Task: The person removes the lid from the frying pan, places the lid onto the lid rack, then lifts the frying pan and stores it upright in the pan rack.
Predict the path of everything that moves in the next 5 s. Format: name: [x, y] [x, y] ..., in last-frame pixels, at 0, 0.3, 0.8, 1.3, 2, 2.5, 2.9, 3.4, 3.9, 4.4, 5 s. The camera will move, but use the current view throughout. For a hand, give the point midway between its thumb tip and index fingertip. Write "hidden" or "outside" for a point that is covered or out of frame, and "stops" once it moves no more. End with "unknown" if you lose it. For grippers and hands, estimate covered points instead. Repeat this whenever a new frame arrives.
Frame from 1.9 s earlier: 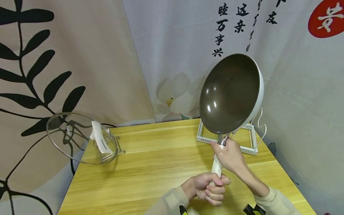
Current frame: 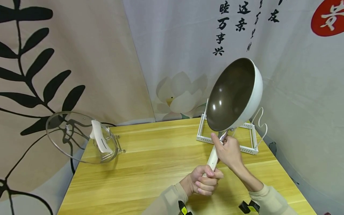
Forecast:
white frying pan with dark interior: [234, 101] [232, 102] [229, 102] [225, 104] [223, 108] [222, 110] [221, 112] [220, 115] stops
right hand: [213, 141] [212, 140] [210, 140] [207, 141] [206, 143] [205, 145] [205, 145] [205, 147] stops

